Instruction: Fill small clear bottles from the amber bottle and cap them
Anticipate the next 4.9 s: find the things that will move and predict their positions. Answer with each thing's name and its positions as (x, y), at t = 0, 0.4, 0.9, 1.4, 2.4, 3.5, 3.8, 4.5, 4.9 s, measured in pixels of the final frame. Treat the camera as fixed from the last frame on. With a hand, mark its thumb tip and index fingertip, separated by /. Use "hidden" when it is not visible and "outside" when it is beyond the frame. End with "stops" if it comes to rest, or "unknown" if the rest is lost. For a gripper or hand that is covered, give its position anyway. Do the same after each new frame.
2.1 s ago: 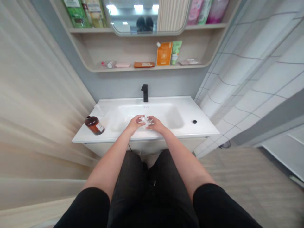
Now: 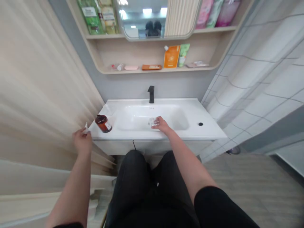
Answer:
amber bottle: (104, 124) (104, 124) (103, 123) (121, 116) (144, 119) stops
white pump cap: (86, 129) (98, 128) stops
left hand: (90, 132)/(86, 128) (99, 135)/(99, 128) (107, 124)/(93, 118) (126, 117)/(119, 111) (146, 124)/(144, 115) (144, 121)/(146, 115) stops

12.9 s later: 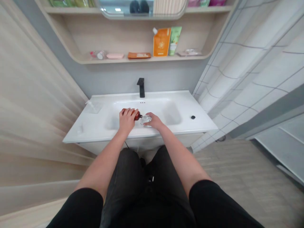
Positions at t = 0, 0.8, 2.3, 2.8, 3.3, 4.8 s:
amber bottle: (131, 114) (131, 114) hidden (86, 117) stops
white pump cap: (80, 129) (80, 129) hidden (77, 130) (82, 133) (143, 116)

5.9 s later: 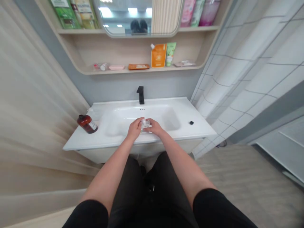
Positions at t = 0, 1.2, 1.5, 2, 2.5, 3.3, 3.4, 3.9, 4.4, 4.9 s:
small clear bottle: (146, 126) (147, 127) (147, 127) (147, 125) (201, 128) (201, 124) stops
white pump cap: (143, 122) (143, 123) (143, 122) (144, 121) (208, 126) (208, 120) stops
small clear bottle: (95, 115) (95, 115) (95, 115) (95, 115) (95, 115) (95, 115) (95, 115) (113, 117) (131, 120) (147, 122)
white pump cap: (90, 110) (90, 110) (90, 110) (90, 110) (90, 110) (90, 110) (90, 110) (108, 114) (124, 117) (139, 120)
left hand: (142, 122)/(144, 119) (144, 124)/(145, 119) (144, 123)/(144, 119) (143, 122)/(140, 114) (144, 124)/(145, 122) (144, 125)/(146, 121) (144, 125)/(146, 121) (104, 107)/(103, 107) unknown
right hand: (144, 130)/(145, 121) (144, 130)/(145, 121) (143, 130)/(144, 121) (144, 128)/(147, 119) (197, 126)/(206, 124) (174, 122)/(174, 120) (162, 124)/(162, 122) (147, 127)/(151, 127) (147, 127)/(151, 130) (146, 130)/(152, 115)

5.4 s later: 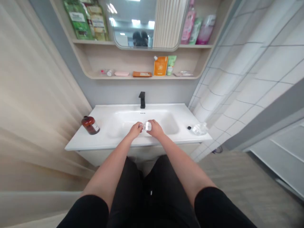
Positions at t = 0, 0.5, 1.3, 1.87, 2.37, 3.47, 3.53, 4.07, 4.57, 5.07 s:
amber bottle: (91, 125) (91, 125) (91, 125) (91, 125) (91, 125) (91, 125) (91, 125) (93, 123) (133, 120) (137, 123)
white pump cap: (143, 126) (141, 127) (141, 126) (141, 127) (139, 123) (80, 135) stops
left hand: (143, 125)/(143, 127) (141, 125)/(141, 126) (142, 126)/(141, 124) (142, 128)/(143, 127) (138, 122)/(137, 125) (87, 138)/(78, 139) (86, 138)/(76, 137) (100, 124)/(89, 122) (136, 125)/(131, 117) (137, 127)/(136, 118)

